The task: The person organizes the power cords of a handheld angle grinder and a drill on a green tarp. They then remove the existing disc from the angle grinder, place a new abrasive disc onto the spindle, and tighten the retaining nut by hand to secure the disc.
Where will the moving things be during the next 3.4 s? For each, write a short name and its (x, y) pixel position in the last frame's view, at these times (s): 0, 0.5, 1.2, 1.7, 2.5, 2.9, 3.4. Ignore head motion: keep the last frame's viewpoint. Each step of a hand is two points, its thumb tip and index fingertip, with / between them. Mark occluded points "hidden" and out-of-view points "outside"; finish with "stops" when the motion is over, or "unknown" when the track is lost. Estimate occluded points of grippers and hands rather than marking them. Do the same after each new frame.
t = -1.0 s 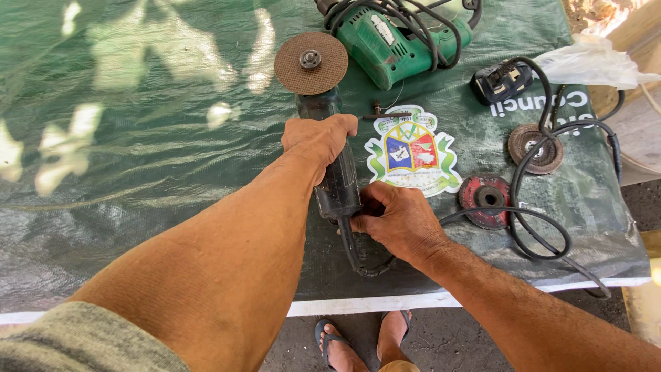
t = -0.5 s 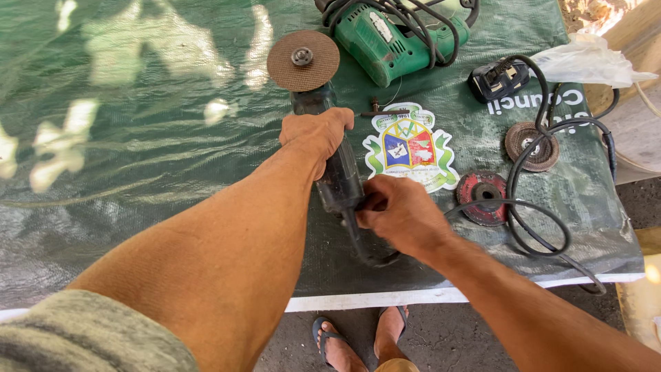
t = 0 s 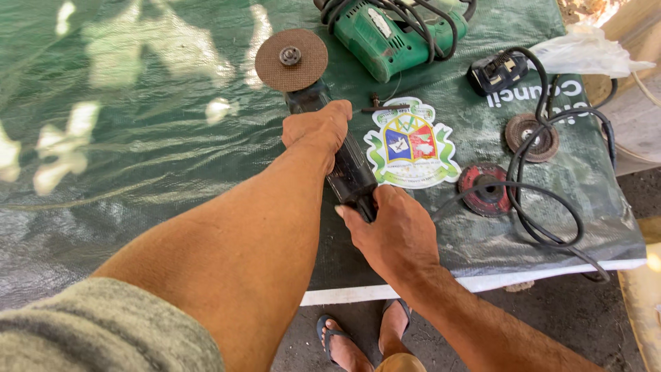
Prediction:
black angle grinder with brown disc: (324, 134) (320, 134) (316, 141) (319, 137) (315, 141) (318, 138) (322, 190)
left hand: (347, 113)/(323, 131) (342, 111)/(316, 128) (340, 118)/(316, 136) (341, 119)/(314, 136) (342, 120)/(313, 136) (344, 121)/(318, 139) (350, 175)/(319, 190)
right hand: (338, 213)/(374, 216) (340, 208)/(378, 205) (338, 215)/(370, 219) (349, 220)/(373, 221) (355, 219)/(376, 208) (347, 225)/(372, 207) (371, 184)/(367, 223)

